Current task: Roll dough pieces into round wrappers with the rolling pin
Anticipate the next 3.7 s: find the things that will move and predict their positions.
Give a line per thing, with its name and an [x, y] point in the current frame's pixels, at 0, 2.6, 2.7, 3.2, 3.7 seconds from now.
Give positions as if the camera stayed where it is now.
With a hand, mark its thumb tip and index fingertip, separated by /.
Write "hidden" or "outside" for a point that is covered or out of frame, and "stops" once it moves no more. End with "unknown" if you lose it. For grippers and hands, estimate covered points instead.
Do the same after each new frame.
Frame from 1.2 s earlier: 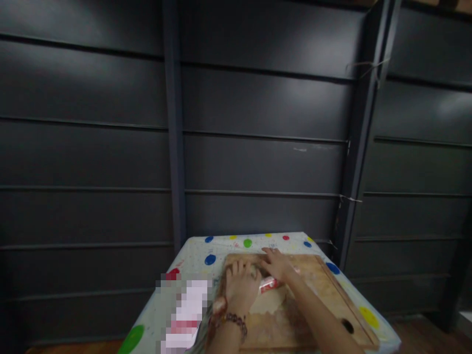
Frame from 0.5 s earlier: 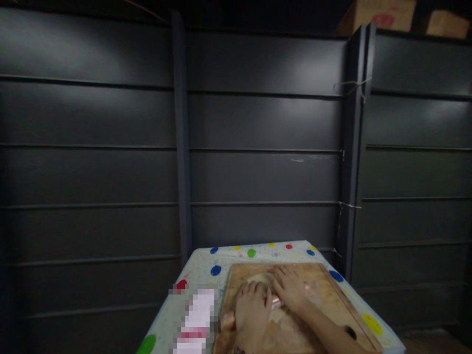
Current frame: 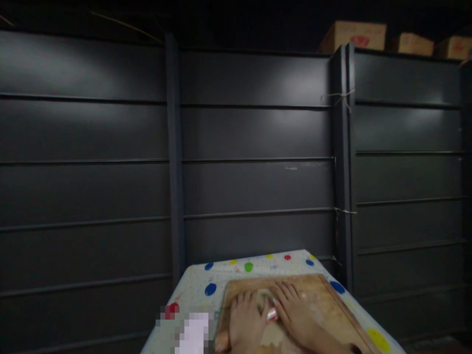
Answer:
wooden rolling pin with red and white label: [269, 318] [252, 293] [251, 293] [253, 294] [258, 297]
left hand: [266, 305]/[263, 298] [245, 270]/[241, 269] [244, 270]/[241, 269] [247, 277]/[243, 274] [255, 290]/[258, 291]

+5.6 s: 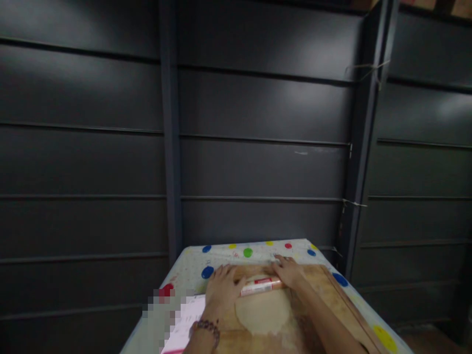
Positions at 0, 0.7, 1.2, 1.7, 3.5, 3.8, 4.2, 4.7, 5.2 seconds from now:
wooden rolling pin with red and white label: [251, 288] [252, 288] [258, 293] [267, 302] [269, 316] [268, 317] [268, 325] [269, 314] [269, 320]
right hand: [273, 265]/[274, 261] [274, 262]/[273, 258] [280, 277]/[274, 274] [297, 284]/[289, 276] [303, 319]/[296, 299] [308, 318]/[298, 303] [305, 343]/[298, 321] [306, 308]/[294, 291] [304, 316]/[294, 300]

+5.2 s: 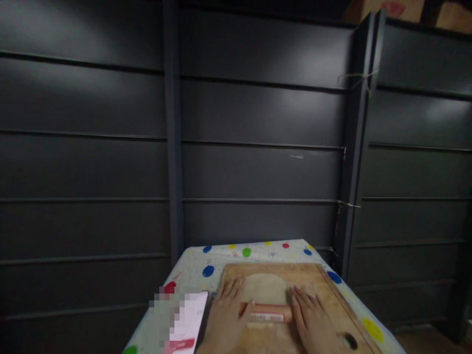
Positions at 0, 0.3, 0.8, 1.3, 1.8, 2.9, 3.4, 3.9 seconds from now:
wooden rolling pin with red and white label: [265, 314] [265, 303] [266, 319] [263, 314] [255, 310] [246, 320] stops
left hand: [251, 305]/[246, 282] [250, 288]/[249, 277] [249, 314]/[247, 289] [248, 291]/[251, 271] [249, 274]/[250, 263] [237, 292]/[243, 280] stops
right hand: [298, 310]/[289, 295] [296, 291]/[287, 283] [299, 323]/[291, 306] [286, 329]/[283, 311] [267, 330]/[265, 308] [279, 349]/[253, 323] unknown

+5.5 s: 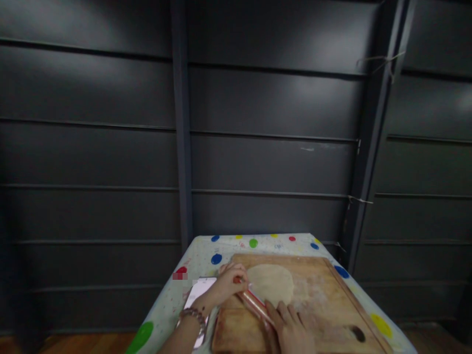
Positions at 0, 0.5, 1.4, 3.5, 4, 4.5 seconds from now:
wooden rolling pin with red and white label: [255, 306] [256, 307] [256, 309] [241, 319] [261, 302] [263, 302]

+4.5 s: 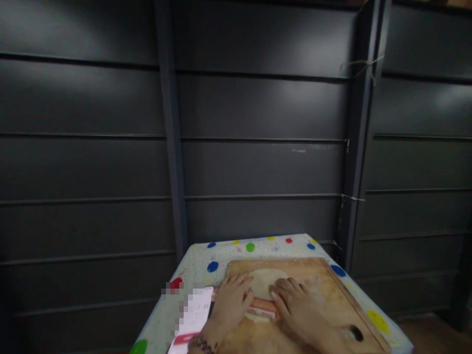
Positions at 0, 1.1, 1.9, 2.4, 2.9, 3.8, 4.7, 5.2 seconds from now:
wooden rolling pin with red and white label: [261, 308] [262, 293] [259, 294] [259, 291] [282, 252] [277, 255] [276, 253] [281, 253]
right hand: [277, 300]/[269, 295] [272, 266]/[267, 264] [268, 283]/[264, 280] [274, 303]/[269, 285] [296, 275]/[293, 258] [292, 275]/[288, 260] [292, 273]/[290, 260] [296, 271]/[293, 257]

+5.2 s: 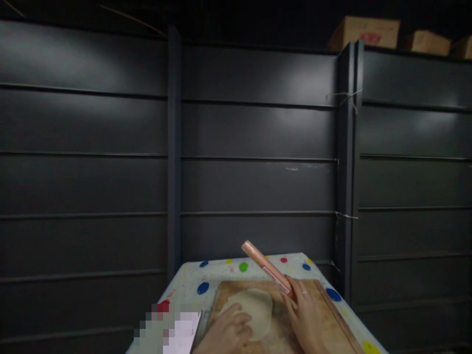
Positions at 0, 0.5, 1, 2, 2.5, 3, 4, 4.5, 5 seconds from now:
wooden rolling pin with red and white label: [272, 272] [263, 281] [248, 326] [253, 320] [251, 322] [257, 317] [253, 327] [257, 333] [250, 332]
right hand: [286, 293]/[285, 278] [278, 301]/[276, 285] [265, 325]/[260, 312] [265, 290]/[257, 288] [256, 287]/[250, 283] [270, 271]/[262, 274] [281, 258]/[263, 264] [268, 311]/[262, 300] [275, 329]/[266, 309]

